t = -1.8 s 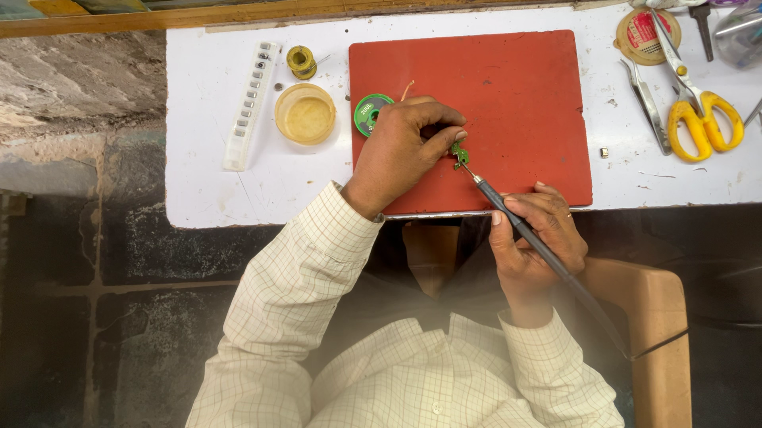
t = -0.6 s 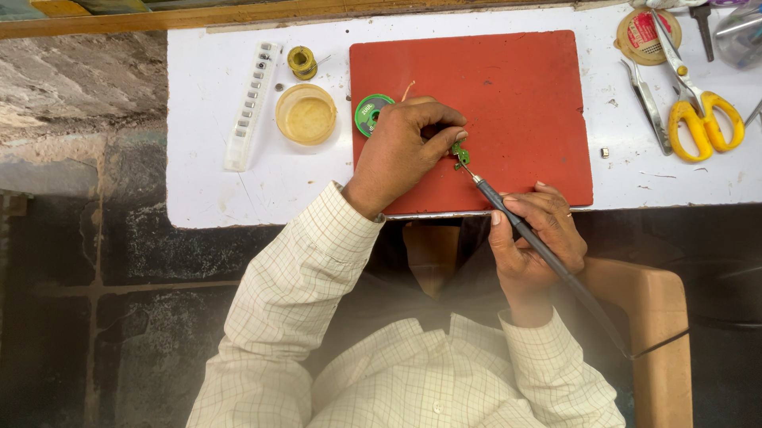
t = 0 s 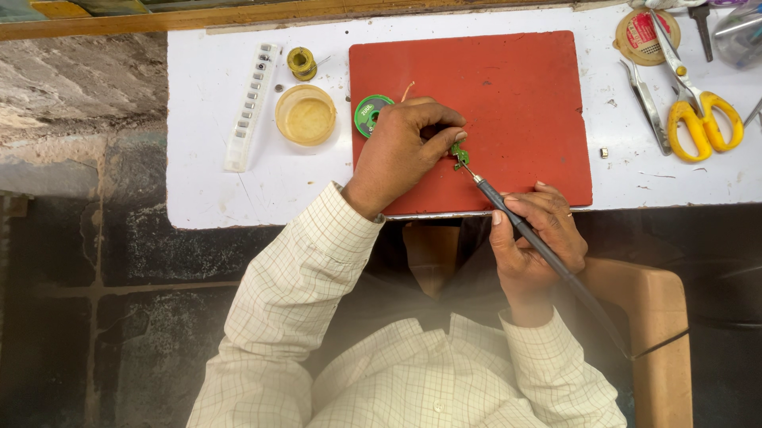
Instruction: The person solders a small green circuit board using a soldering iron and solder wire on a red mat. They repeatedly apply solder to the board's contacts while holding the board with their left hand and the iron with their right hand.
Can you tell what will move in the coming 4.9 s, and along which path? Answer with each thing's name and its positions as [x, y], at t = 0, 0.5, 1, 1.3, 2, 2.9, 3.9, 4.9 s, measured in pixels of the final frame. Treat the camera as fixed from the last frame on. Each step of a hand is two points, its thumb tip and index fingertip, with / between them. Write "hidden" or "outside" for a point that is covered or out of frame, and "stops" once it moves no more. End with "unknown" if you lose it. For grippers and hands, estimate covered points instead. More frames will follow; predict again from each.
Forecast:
dark soldering iron: [530, 237] [529, 236] [530, 236] [529, 237] [530, 237] [529, 237] [529, 235] [546, 237]
right hand: [498, 209]/[508, 202] [497, 209]/[507, 202] [495, 209]/[506, 201] [495, 209]/[506, 201] [496, 208]/[507, 201] [495, 208]/[505, 201] [493, 207]/[505, 198] [511, 211]/[524, 203]

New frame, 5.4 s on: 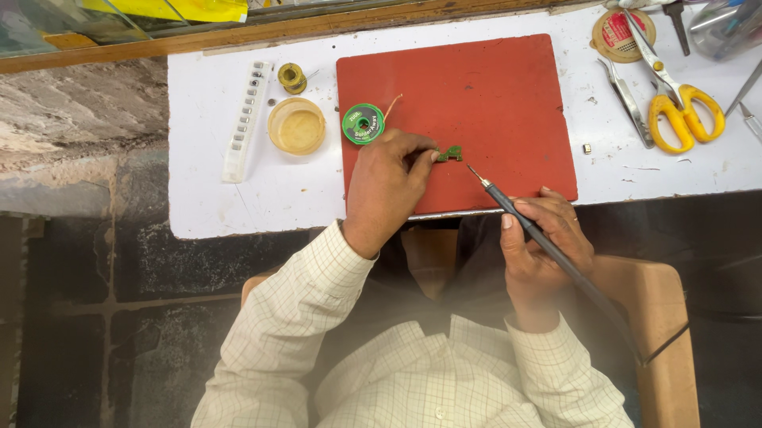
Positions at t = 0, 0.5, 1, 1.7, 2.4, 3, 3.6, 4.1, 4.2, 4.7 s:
dark soldering iron: [543, 240] [519, 230] [523, 230] [524, 228] [525, 230] [525, 230] [533, 228] stops
right hand: [506, 213]/[518, 205] [484, 202]/[496, 196] [487, 199]/[496, 192] [488, 198]/[498, 193] [490, 201]/[500, 195] [492, 202]/[501, 195] [498, 197]/[507, 193] stops

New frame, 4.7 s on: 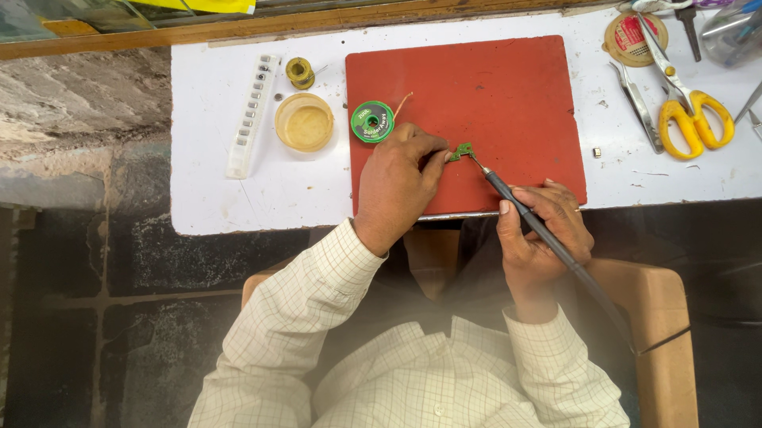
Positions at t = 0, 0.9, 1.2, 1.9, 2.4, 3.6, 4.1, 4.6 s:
dark soldering iron: [542, 231] [537, 230] [531, 231] [597, 223] [605, 108] [559, 116] stops
left hand: [447, 153]/[444, 150] [446, 153]/[445, 151] [447, 153]/[444, 149] [446, 152]/[443, 149] [446, 154]/[442, 147] [452, 157]/[444, 152] [443, 180]/[439, 175] [400, 150]/[383, 104]
right hand: [506, 199]/[516, 193] [503, 198]/[513, 193] [498, 201]/[507, 195] [562, 198]/[577, 186] [633, 123]/[627, 116] [528, 227]/[531, 219] [516, 266]/[516, 254] [518, 275]/[520, 265]

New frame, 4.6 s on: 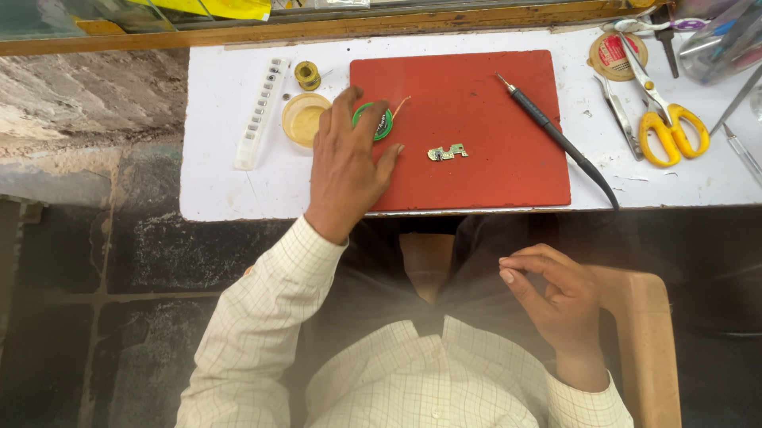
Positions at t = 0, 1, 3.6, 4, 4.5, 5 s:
dark soldering iron: [549, 127] [549, 127] [549, 127] [548, 124] [534, 174] [600, 176]
green spool of solder wick: [373, 121] [367, 150] [372, 162] [385, 174] [521, 226] [551, 225]
left hand: [395, 150]/[381, 106] [391, 142]/[387, 144] [394, 154]/[388, 158] [413, 167]/[406, 165] [552, 218]/[555, 217] [596, 225]/[598, 225]
right hand: [504, 272]/[506, 263] [737, 205]/[737, 192] outside [565, 151]/[576, 143] [559, 226]/[561, 209] [481, 267]/[514, 242]

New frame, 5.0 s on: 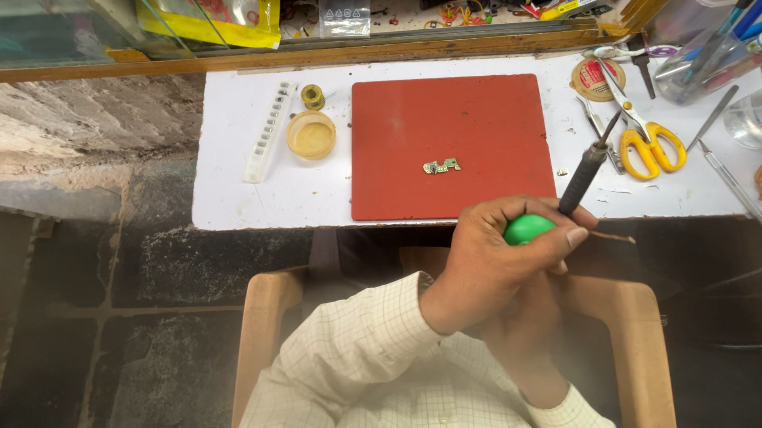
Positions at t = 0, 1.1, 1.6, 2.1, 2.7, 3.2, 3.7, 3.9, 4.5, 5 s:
dark soldering iron: [576, 190] [590, 236] [571, 184] [595, 201] [590, 216] [571, 218] [558, 218] stops
green spool of solder wick: [530, 233] [265, 89] [287, 85] [308, 81] [305, 113] [295, 123] [296, 121] [292, 119] stops
yellow spool of solder wire: [313, 96] [313, 96] [314, 95] [322, 86] [376, 112] stops
left hand: [569, 233]/[572, 233] [306, 88]/[288, 75] [336, 104]/[315, 93] [340, 91]/[331, 71] [335, 106]/[323, 95] [315, 125]/[305, 119] [321, 124]/[315, 124] [316, 121]/[311, 122] stops
right hand: [471, 275]/[501, 250] [592, 243]/[594, 236] [566, 174]/[560, 165] [601, 191]/[590, 184] [599, 216]/[585, 205] [582, 221]/[569, 208] [567, 221]/[555, 210] stops

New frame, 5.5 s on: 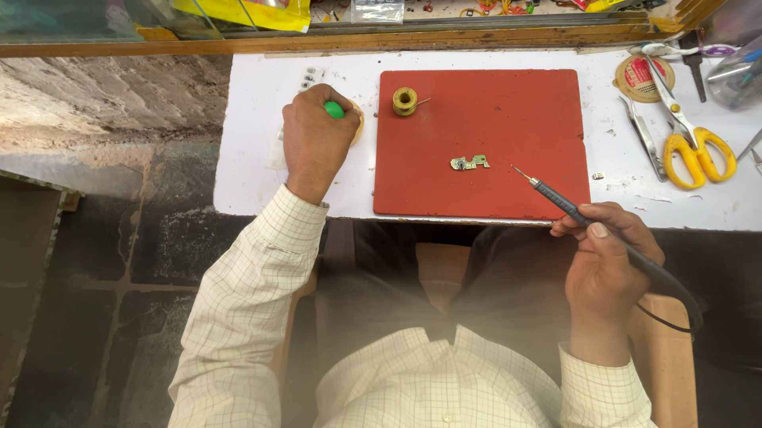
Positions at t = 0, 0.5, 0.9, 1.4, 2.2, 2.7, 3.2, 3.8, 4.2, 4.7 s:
dark soldering iron: [592, 225] [589, 225] [587, 226] [587, 226] [587, 229] [584, 230] [562, 228] [554, 223] stops
green spool of solder wick: [332, 109] [327, 102] [329, 94] [334, 95] [338, 106] [388, 139] [437, 156] stops
left hand: [355, 112]/[348, 114] [351, 104]/[342, 103] [357, 97]/[348, 99] [354, 101]/[346, 100] [371, 101]/[361, 100] [418, 140]/[413, 137] [466, 157]/[459, 155] stops
right hand: [597, 227]/[586, 214] [597, 226]/[584, 215] [592, 227]/[581, 216] [593, 227]/[581, 218] [594, 231]/[583, 221] [590, 232]/[577, 221] [545, 225]/[555, 210] [532, 214]/[540, 203] stops

